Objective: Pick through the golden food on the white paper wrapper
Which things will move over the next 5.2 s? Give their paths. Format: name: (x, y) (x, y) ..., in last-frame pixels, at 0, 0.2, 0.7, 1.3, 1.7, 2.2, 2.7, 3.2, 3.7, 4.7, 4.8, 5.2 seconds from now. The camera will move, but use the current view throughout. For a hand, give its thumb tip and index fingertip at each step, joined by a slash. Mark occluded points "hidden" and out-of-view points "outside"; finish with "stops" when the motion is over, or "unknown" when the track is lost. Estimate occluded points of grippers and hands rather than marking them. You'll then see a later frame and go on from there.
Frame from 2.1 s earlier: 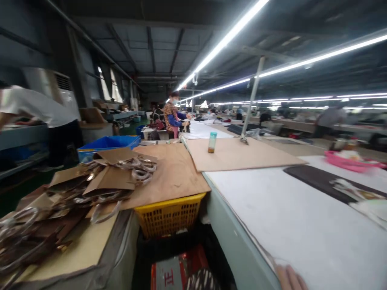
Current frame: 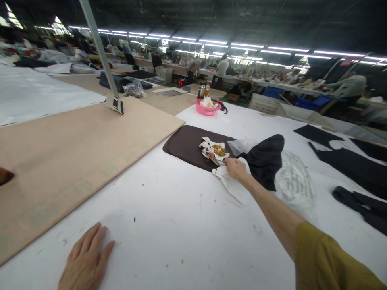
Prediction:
white paper wrapper: (218, 151) (218, 152) (217, 151) (223, 160) (222, 179) (216, 219) (224, 257) (225, 259) (225, 259) (224, 260) (223, 260) outside
clump of golden food: (220, 151) (219, 151) (218, 149) (223, 158) (223, 176) (216, 214) (221, 244) (222, 246) (222, 246) (221, 245) (220, 244) (226, 277)
right hand: (228, 164)/(226, 164) (225, 161)/(226, 160) (221, 157)/(222, 160) (228, 167)/(226, 166) (228, 198)/(225, 192) (233, 253)/(227, 240) outside (236, 174)/(229, 169) (233, 168)/(230, 169) (238, 257)/(241, 262) (235, 262)/(238, 261) outside

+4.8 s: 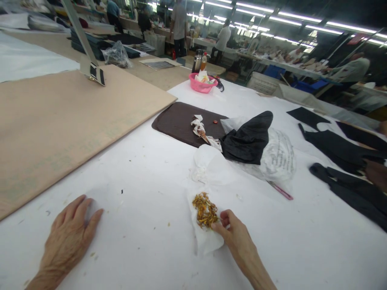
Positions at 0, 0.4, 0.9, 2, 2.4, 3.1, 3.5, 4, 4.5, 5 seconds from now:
white paper wrapper: (206, 222) (206, 248) outside outside outside outside outside outside outside outside
clump of golden food: (205, 210) (208, 235) outside outside outside outside outside outside outside outside
left hand: (97, 211)/(89, 200) (96, 212)/(90, 201) (114, 222)/(111, 212) outside outside unknown
right hand: (217, 223)/(220, 222) (218, 258)/(215, 250) outside outside unknown

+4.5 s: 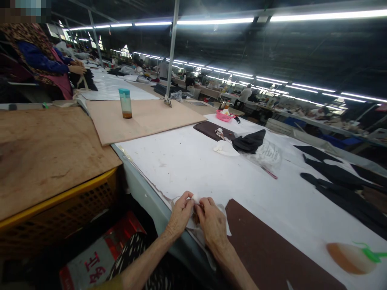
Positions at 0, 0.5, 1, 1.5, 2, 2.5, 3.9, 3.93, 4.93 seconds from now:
white paper wrapper: (196, 214) (199, 215) (200, 215) (201, 215) (198, 216) (197, 216) (198, 218) (198, 218) (168, 200)
clump of golden food: (197, 216) (206, 217) (206, 218) (208, 219) (206, 218) (205, 214) (203, 207) (205, 208) (221, 216)
left hand: (194, 200)/(194, 201) (190, 197)/(191, 200) (191, 198)/(191, 201) (188, 196)/(189, 200) (189, 196)/(190, 199) (192, 198)/(192, 198) (189, 202)/(191, 205) (189, 202)/(191, 205) (148, 192)/(152, 191)
right hand: (199, 206)/(199, 207) (210, 215)/(205, 215) (211, 206)/(211, 206) (216, 208)/(216, 208) (211, 216)/(208, 210) (210, 217)/(203, 211) (206, 210)/(203, 208) (207, 209)/(205, 208) (222, 211)/(219, 210)

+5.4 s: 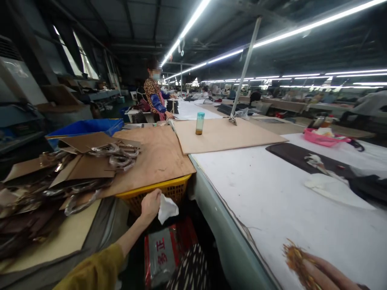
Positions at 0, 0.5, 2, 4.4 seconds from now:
white paper wrapper: (167, 209) (192, 207) (286, 282) hidden
left hand: (168, 202)/(168, 204) (196, 206)/(196, 206) (283, 262)/(274, 260) (268, 273)/(272, 269)

